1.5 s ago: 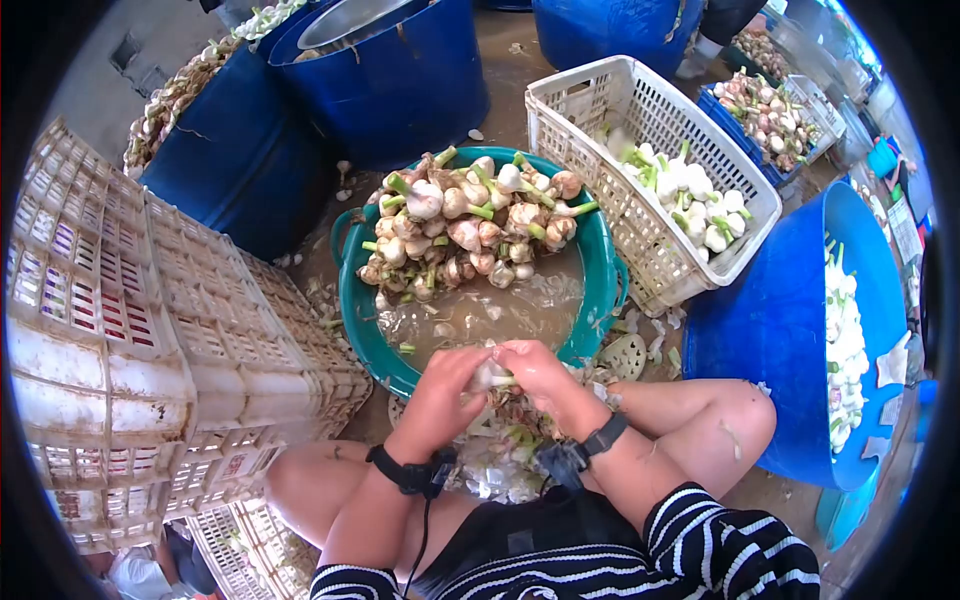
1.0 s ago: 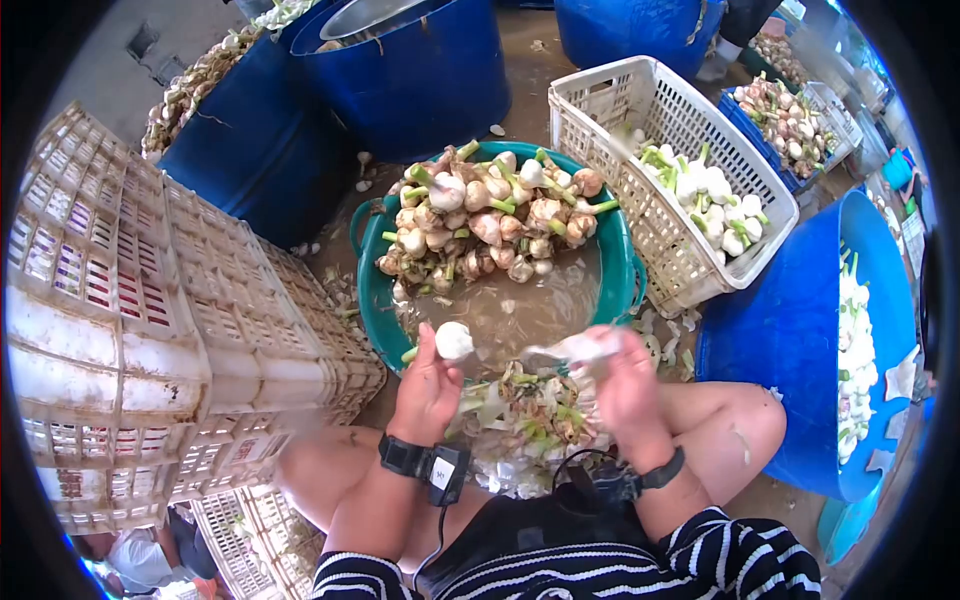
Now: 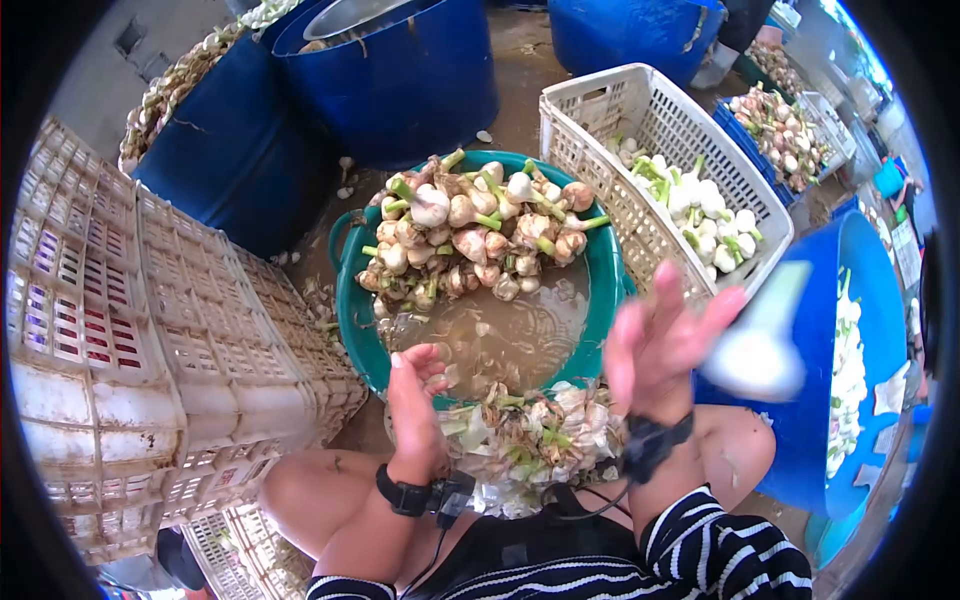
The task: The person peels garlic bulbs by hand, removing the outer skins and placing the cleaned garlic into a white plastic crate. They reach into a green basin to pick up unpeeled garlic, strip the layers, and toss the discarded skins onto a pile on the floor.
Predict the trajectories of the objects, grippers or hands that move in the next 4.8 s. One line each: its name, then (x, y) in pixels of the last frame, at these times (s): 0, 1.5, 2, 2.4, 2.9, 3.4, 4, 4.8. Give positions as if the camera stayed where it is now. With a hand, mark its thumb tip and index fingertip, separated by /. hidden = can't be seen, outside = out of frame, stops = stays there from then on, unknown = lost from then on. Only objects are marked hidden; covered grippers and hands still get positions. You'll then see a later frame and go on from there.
garlic bulb with green stem: hidden (474, 396) (502, 411) (470, 369) (470, 387) hidden hidden hidden
garlic bulb with green stem: (497, 244) (497, 244) (497, 244) (497, 244) (497, 244) (496, 244) (480, 396) (516, 392)
left hand: (400, 350)/(436, 346) (504, 414)/(477, 348) (510, 429)/(516, 380) (439, 363)/(453, 348) (436, 357)/(456, 365) (464, 350)/(460, 343) (466, 352)/(466, 376) (499, 406)/(513, 389)
right hand: (669, 267)/(603, 256) (500, 388)/(494, 386) (514, 371)/(503, 377) (562, 384)/(536, 377) (512, 383)/(499, 367) (498, 247)/(509, 240) (482, 396)/(490, 399) (511, 372)/(503, 377)

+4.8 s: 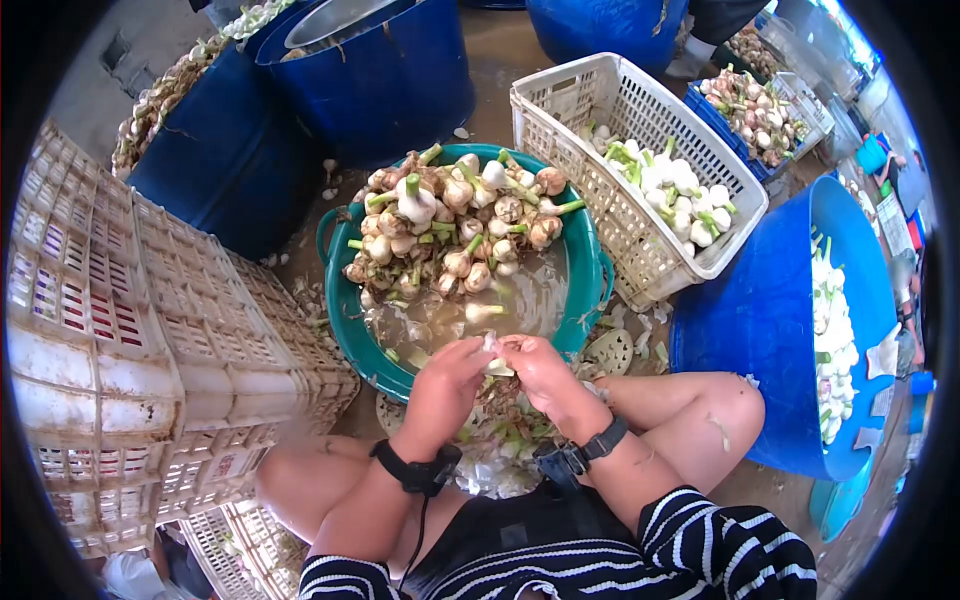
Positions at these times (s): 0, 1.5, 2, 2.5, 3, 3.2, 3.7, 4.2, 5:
garlic bulb with green stem: (495, 357) (474, 367) (483, 392) (476, 379) (723, 299) hidden hidden hidden hidden
garlic bulb with green stem: (478, 312) (478, 312) (478, 312) (478, 312) (478, 312) (478, 312) (435, 367) (466, 384) (470, 390)
left hand: (480, 374)/(492, 355) (455, 349)/(474, 344) (504, 405)/(471, 334) (505, 400)/(445, 315) (422, 338)/(395, 306) (427, 328)/(421, 315) (436, 336)/(444, 345) (483, 381)/(473, 347) (493, 388)/(472, 322)
right hand: (491, 343)/(484, 348) (484, 367)/(490, 352) (556, 337)/(548, 334) (538, 376)/(534, 382) (642, 260)/(579, 258) (514, 289)/(515, 299) (450, 376)/(464, 383) (483, 347)/(476, 358) (496, 354)/(496, 355)

